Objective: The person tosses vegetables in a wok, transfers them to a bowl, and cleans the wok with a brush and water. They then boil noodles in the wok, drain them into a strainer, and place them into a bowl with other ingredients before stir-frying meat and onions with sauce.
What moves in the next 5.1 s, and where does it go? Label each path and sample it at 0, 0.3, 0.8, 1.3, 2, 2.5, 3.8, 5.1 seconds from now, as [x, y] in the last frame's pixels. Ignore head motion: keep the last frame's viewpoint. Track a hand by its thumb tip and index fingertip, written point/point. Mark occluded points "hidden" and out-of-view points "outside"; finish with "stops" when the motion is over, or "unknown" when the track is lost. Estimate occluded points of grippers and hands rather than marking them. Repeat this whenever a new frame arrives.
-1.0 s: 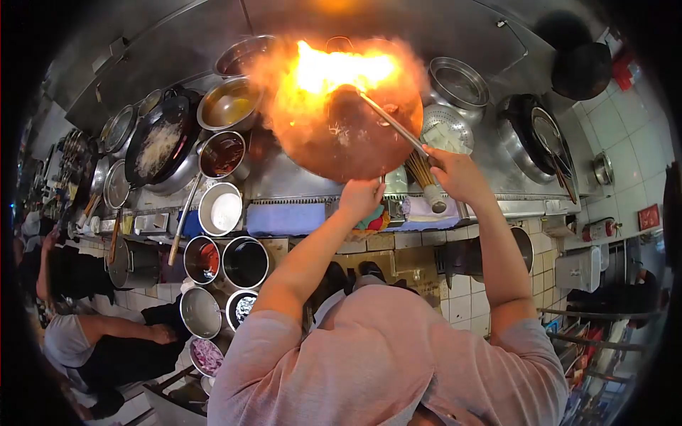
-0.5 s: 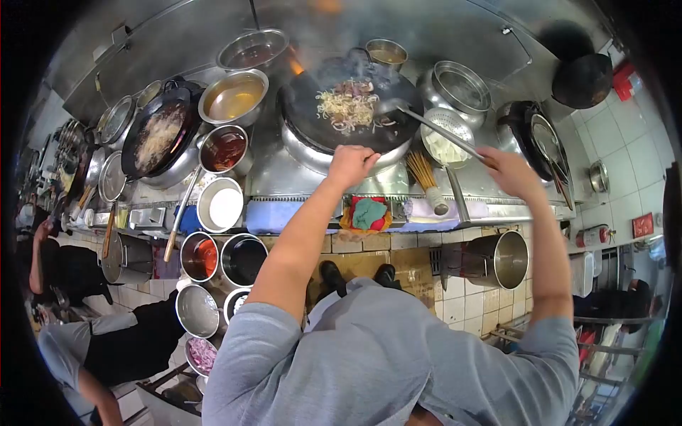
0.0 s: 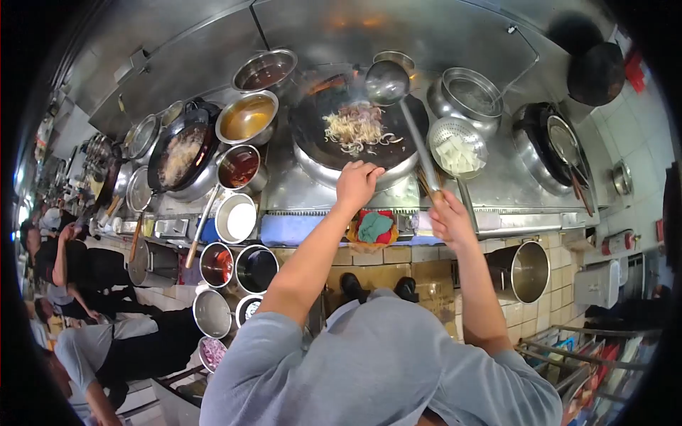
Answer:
long-handled steel ladle: [410, 126] [511, 159] [553, 287] [528, 287] [536, 240] [443, 135] [309, 327] [380, 175]
left hand: [381, 170]/[374, 170] [387, 170]/[381, 171] [385, 169]/[379, 168] [385, 169]/[379, 168] [384, 171]/[384, 169] [350, 258]/[351, 257] unknown
right hand: [436, 202]/[435, 191] [505, 259]/[507, 243] [531, 328]/[539, 324] [519, 304]/[518, 306] [548, 304]/[538, 288] [470, 200]/[469, 185] [391, 317]/[368, 304] [451, 235]/[439, 211]

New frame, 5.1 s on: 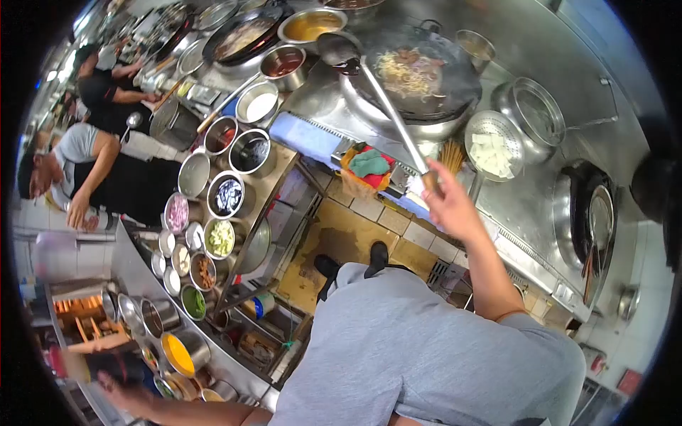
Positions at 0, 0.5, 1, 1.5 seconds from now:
long-handled steel ladle: [382, 98] [470, 115] [473, 116] [461, 83]
squeeze bottle with red cap: [94, 367] [357, 79] [380, 52] [337, 24]
left hand: [99, 373]/[93, 368] [343, 99]/[335, 72] [360, 67]/[365, 37] [337, 53]/[316, 29]
right hand: [425, 194]/[427, 167] [476, 187]/[478, 172] [474, 188]/[476, 172] [468, 158]/[474, 141]

